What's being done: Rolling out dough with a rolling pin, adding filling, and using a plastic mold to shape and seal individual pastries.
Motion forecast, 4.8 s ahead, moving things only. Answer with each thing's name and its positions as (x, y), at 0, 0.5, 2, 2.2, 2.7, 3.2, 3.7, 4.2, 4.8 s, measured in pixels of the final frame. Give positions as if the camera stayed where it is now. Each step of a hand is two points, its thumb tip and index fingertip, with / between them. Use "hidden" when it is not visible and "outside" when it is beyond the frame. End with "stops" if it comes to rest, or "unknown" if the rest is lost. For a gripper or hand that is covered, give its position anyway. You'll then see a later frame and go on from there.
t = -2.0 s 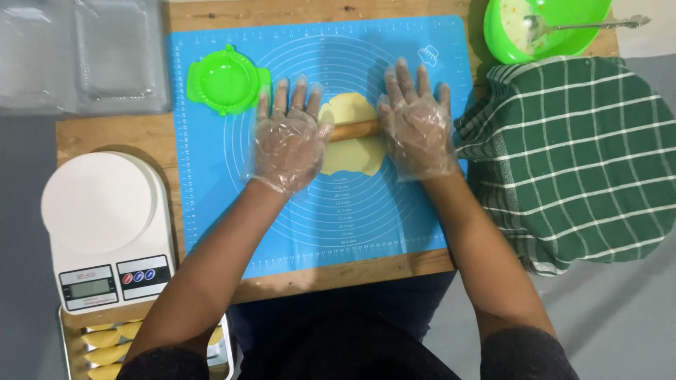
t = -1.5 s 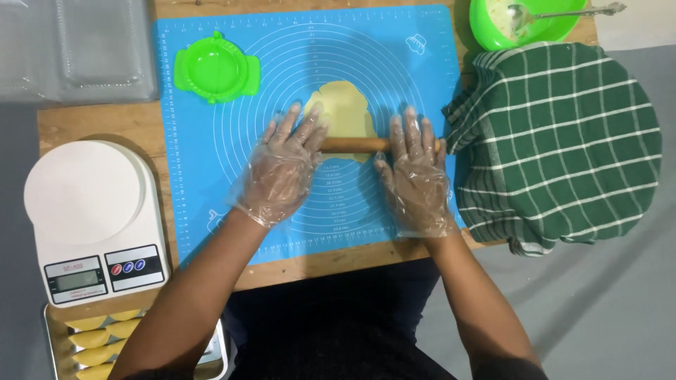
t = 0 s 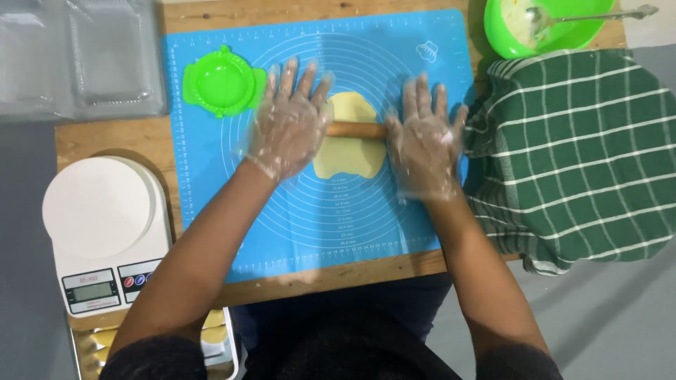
wooden rolling pin: (361, 130) (361, 218) (421, 100) (430, 77) stops
yellow dough sheet: (349, 138) (349, 138) (349, 139) (349, 138) (347, 148) (339, 148) (339, 152) (424, 123) (379, 128)
green plastic pastry mold: (224, 83) (224, 83) (224, 83) (224, 83) (224, 83) (224, 83) (238, 81) (364, 126) (379, 147)
left hand: (332, 110)/(330, 73) (276, 186)/(291, 151) (331, 92)/(329, 97) (336, 95)/(338, 91) (345, 97)/(347, 98) (289, 92)/(278, 53) (262, 103)/(223, 53) (374, 132)/(359, 80) (359, 119)/(353, 121)
right hand: (389, 114)/(410, 80) (388, 202)/(405, 158) (427, 136)/(429, 108) (386, 124)/(388, 91) (343, 124)/(346, 98) (347, 125)/(343, 110) (351, 136)/(347, 126) (407, 127)/(420, 114) (405, 122)/(417, 105)

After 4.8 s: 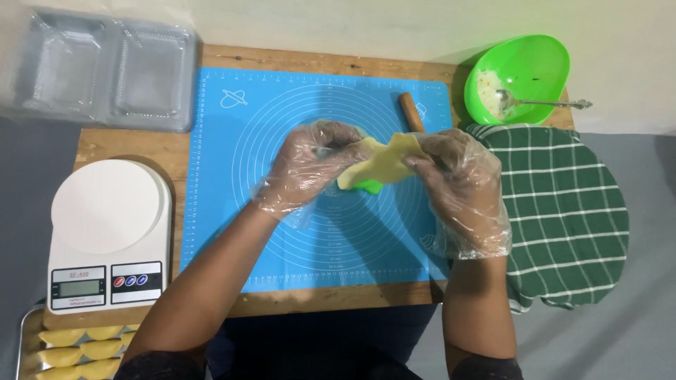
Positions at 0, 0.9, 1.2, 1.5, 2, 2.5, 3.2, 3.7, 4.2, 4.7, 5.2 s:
yellow dough sheet: (382, 161) (363, 169) (358, 162) (355, 159) (353, 158) (355, 156) (352, 168) (351, 172) (349, 173) (347, 177) (349, 183)
green plastic pastry mold: (368, 185) (368, 185) (368, 185) (368, 185) (368, 185) (366, 151) (365, 162) (370, 159) (362, 153) (360, 155) (363, 161)
left hand: (370, 150)/(365, 152) (349, 155)/(342, 150) (341, 138)/(337, 133) (333, 139)/(331, 135) (333, 133)/(331, 134) (338, 138)/(332, 133) (336, 157)/(327, 145) (345, 167)/(337, 150) (348, 157)/(342, 141) (341, 160)/(338, 145) (340, 166)/(339, 148)
right hand: (404, 158)/(414, 146) (376, 147)/(371, 135) (367, 137)/(365, 123) (362, 131)/(364, 124) (362, 127)/(358, 122) (388, 138)/(386, 141) (373, 170)/(380, 163) (369, 170)/(368, 160) (367, 158)/(373, 156) (372, 152)/(373, 157) (363, 158)/(367, 159)

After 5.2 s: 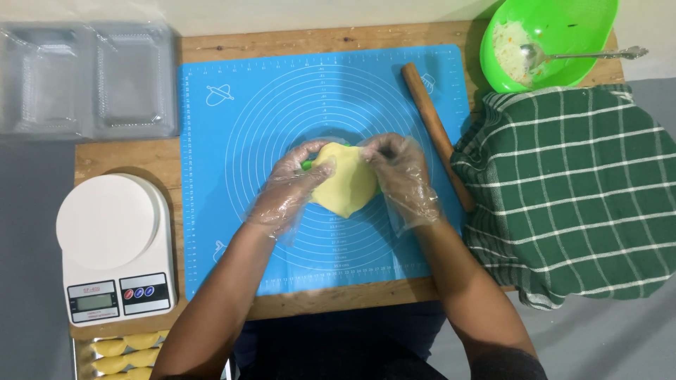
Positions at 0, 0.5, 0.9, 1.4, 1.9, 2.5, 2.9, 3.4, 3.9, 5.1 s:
yellow dough sheet: (343, 178) (339, 173) (335, 167) (329, 143) (340, 108) (383, 92) (403, 91) (435, 82) (442, 78) (464, 84)
green plastic pastry mold: (336, 169) (337, 164) (339, 157) (333, 131) (337, 103) (379, 86) (401, 85) (432, 78) (439, 74) (458, 77)
metal spoon: (582, 55) (582, 55) (582, 55) (582, 55) (582, 55) (583, 48) (602, 27) (623, 6) (616, 15) (575, 18)
left hand: (329, 162)/(329, 140) (329, 157)/(326, 135) (326, 145)/(322, 137) (304, 120)/(309, 115) (308, 88)/(328, 80) (356, 62)/(360, 65) (379, 59)/(383, 63) (415, 54)/(415, 56) (423, 51)/(423, 50) (448, 46)/(445, 57)
right hand: (358, 149)/(362, 149) (356, 155)/(360, 143) (369, 142)/(364, 126) (358, 147)/(377, 113) (563, 13)/outside (552, 46)/(556, 48) (553, 40)/(565, 36) (568, 7)/(585, 18) (543, 14)/(574, 48) (496, 17)/(526, 34)

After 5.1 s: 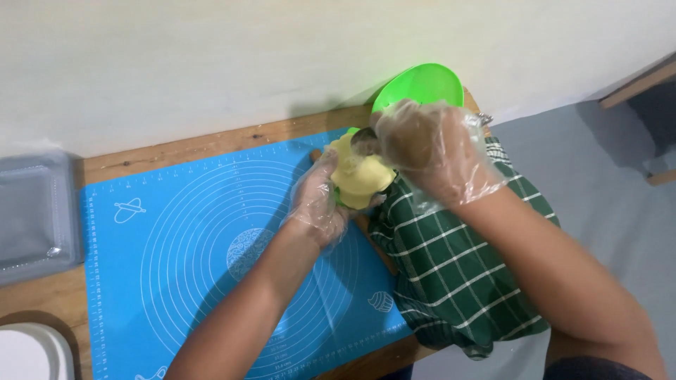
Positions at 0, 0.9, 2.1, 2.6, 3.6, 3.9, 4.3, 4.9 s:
yellow dough sheet: (358, 173) (352, 168) (284, 227) (229, 280) (236, 304) (234, 306) (212, 325) (203, 298)
green plastic pastry mold: (352, 169) (349, 164) (279, 224) (227, 277) (228, 302) (225, 302) (206, 315) (205, 300)
metal spoon: (412, 132) (398, 152) (442, 132) stops
left hand: (333, 149)/(339, 152) (329, 147)/(334, 147) (245, 210)/(254, 197) (196, 272)/(214, 250) (183, 302)/(213, 280) (186, 304)/(207, 281) (160, 315)/(196, 299) (136, 326)/(182, 274)
right hand: (358, 132)/(388, 138) (356, 150)/(398, 156) (330, 175)/(324, 155) (258, 255)/(267, 248) (240, 268)/(245, 240) (236, 269)/(241, 247) (221, 295)/(222, 263) (231, 326)/(232, 270)

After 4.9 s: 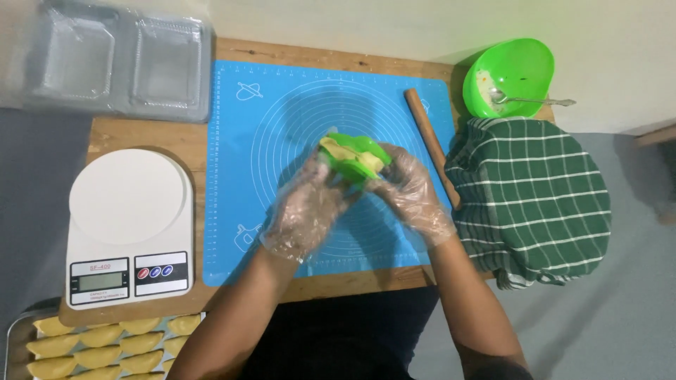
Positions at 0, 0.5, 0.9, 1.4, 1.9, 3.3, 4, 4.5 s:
yellow dough sheet: (353, 156) (354, 167) (348, 158) (349, 150) (350, 143) (349, 149) (343, 143) (341, 149)
green plastic pastry mold: (354, 158) (356, 165) (349, 161) (343, 144) (350, 148) (348, 146) (345, 145) (340, 155)
left hand: (321, 152)/(340, 133) (373, 182)/(341, 158) (346, 142)/(333, 157) (327, 119)/(330, 137) (327, 128)/(322, 127) (323, 133)/(326, 131) (334, 130)/(326, 129) (330, 130)/(323, 129)
right hand: (361, 189)/(371, 146) (409, 136)/(382, 146) (366, 140)/(364, 149) (358, 116)/(357, 134) (370, 134)/(363, 140) (366, 133)/(361, 125) (355, 131)/(367, 132) (351, 153)/(350, 142)

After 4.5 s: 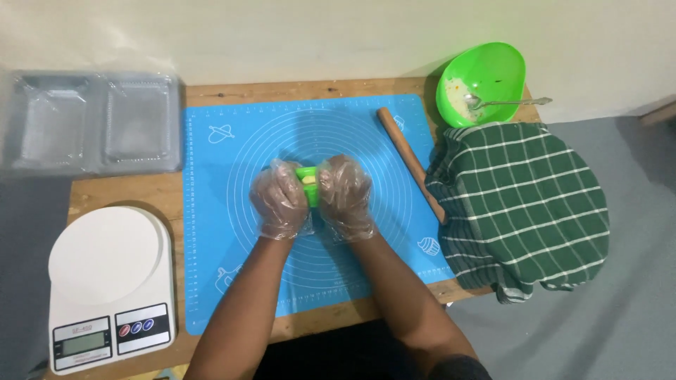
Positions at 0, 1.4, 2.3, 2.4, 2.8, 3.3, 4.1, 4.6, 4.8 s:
yellow dough sheet: (308, 179) (306, 176) (304, 173) (305, 176) (307, 176) (309, 175) (325, 170) (347, 158) hidden
green plastic pastry mold: (308, 186) (305, 181) (307, 177) (306, 182) (315, 173) (309, 184) (315, 167) (312, 159) (306, 159)
left hand: (291, 164)/(284, 164) (268, 165)/(263, 160) (285, 161)/(283, 163) (282, 160)/(278, 160) (297, 166)/(300, 169) (283, 153)/(288, 149) (334, 175)/(321, 145) (322, 164)/(306, 130) (309, 150)/(303, 127)
right hand: (323, 181)/(319, 170) (351, 161)/(331, 166) (323, 171)/(315, 165) (329, 171)/(316, 163) (331, 168)/(323, 159) (327, 172)/(326, 161) (317, 164)/(324, 156) (352, 143)/(357, 134) (333, 160)/(329, 154)

